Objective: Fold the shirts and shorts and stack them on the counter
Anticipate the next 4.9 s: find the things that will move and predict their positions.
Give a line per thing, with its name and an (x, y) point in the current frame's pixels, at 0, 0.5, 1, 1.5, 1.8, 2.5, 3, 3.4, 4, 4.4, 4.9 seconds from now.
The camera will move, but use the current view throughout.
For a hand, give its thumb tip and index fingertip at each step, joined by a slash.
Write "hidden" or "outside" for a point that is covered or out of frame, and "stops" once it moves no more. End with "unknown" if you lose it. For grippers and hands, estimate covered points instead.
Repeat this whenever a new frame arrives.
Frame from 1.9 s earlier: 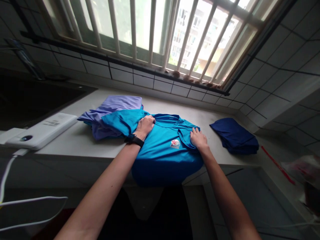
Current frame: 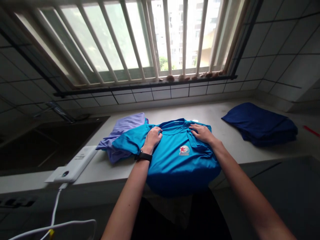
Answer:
turquoise printed T-shirt: (175, 155) (177, 156) (177, 158) (177, 158) (178, 158) (179, 158) (179, 159) (178, 159) (178, 148) (180, 156) (180, 154)
left hand: (159, 133)/(163, 132) (161, 137)/(165, 134) (123, 143)/(115, 143) (124, 126)/(119, 130) (142, 138)/(139, 132) (150, 138)/(152, 138) (153, 139)/(149, 130) (156, 139)/(153, 131) (155, 109)/(155, 99) (151, 138)/(149, 134) (152, 156)/(158, 154)
right hand: (191, 131)/(188, 128) (191, 131)/(187, 129) (191, 131)/(187, 129) (192, 132)/(188, 129) (191, 131)/(187, 129) (190, 132)/(187, 129) (194, 127)/(196, 119) (195, 132)/(192, 128) (199, 109)/(195, 105) (201, 135)/(208, 137) (199, 149)/(196, 149)

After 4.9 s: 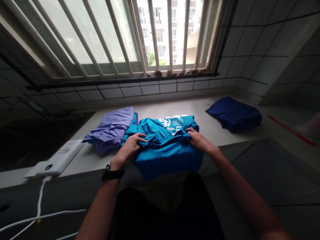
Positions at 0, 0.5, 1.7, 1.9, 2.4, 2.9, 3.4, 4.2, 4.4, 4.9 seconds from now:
turquoise printed T-shirt: (167, 143) (167, 130) (170, 138) (167, 135) (174, 136) (171, 139) (177, 139) (180, 131) (180, 129) (179, 134)
left hand: (141, 146)/(147, 144) (144, 127)/(148, 126) (145, 159)/(152, 156) (138, 153)/(147, 149) (173, 165)/(175, 150) (155, 143)/(150, 142) (165, 152)/(164, 146) (151, 140)/(160, 134) (148, 141)/(161, 133) (152, 155)/(160, 153)
right hand: (185, 139)/(182, 138) (180, 120)/(179, 121) (203, 152)/(199, 154) (205, 141)/(201, 144) (204, 125)/(201, 120) (192, 122)/(188, 119) (187, 124)/(181, 117) (196, 138)/(190, 140) (193, 139)/(185, 139) (199, 146)/(193, 152)

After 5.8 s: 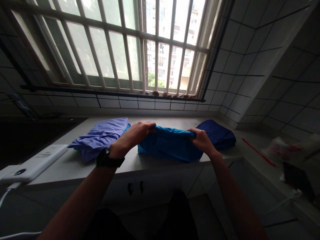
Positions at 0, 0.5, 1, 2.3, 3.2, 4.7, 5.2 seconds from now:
turquoise printed T-shirt: (170, 143) (170, 145) (165, 147) (161, 141) (126, 116) hidden (108, 133)
left hand: (153, 131)/(155, 132) (157, 145)/(159, 140) (152, 151)/(147, 152) (155, 129)/(155, 122) (121, 132)/(121, 123) unknown
right hand: (187, 136)/(182, 134) (185, 149)/(177, 146) (179, 145)/(175, 143) (172, 133)/(173, 125) (133, 115)/(136, 111) (135, 140)/(135, 137) (211, 138)/(215, 134)

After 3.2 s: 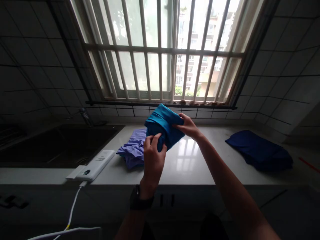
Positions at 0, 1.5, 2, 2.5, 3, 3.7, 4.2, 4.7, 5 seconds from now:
turquoise printed T-shirt: (165, 127) hidden (146, 141) stops
navy blue polo shirt: (259, 149) (259, 149) (256, 145) (246, 138) (202, 154) (199, 146) (198, 154) (203, 155) (205, 157)
right hand: (171, 126)/(173, 122) (170, 150)/(169, 146) (254, 154)/(259, 148) (241, 116)/(236, 118) (216, 126)/(211, 127) (209, 136)/(204, 130) (217, 148)/(213, 138) (191, 162)/(189, 161) (198, 149)/(194, 149)

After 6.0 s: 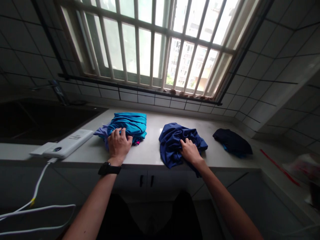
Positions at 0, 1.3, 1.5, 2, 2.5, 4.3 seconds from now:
navy blue polo shirt: (180, 144) (176, 150) (173, 157) (170, 153) (163, 166) (167, 167)
left hand: (128, 136)/(126, 129) (155, 150)/(150, 137) (163, 160)/(158, 143) (154, 130)/(150, 133) (164, 136)/(157, 139) (168, 143)/(168, 138)
right hand: (180, 149)/(180, 143) (178, 155)/(173, 151) (182, 152)/(177, 149) (200, 121)/(197, 124) (178, 140)/(175, 139) (178, 142)/(174, 142)

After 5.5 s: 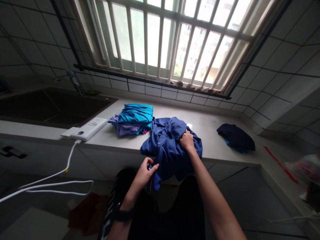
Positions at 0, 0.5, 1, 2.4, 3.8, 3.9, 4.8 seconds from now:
navy blue polo shirt: (170, 148) (170, 146) (170, 147) (160, 162) (169, 144) stops
right hand: (182, 138)/(181, 134) (181, 137)/(180, 134) (181, 137)/(180, 135) (177, 135)/(173, 135) (187, 135)/(182, 131) (191, 130)/(187, 127) (188, 145)/(187, 137)

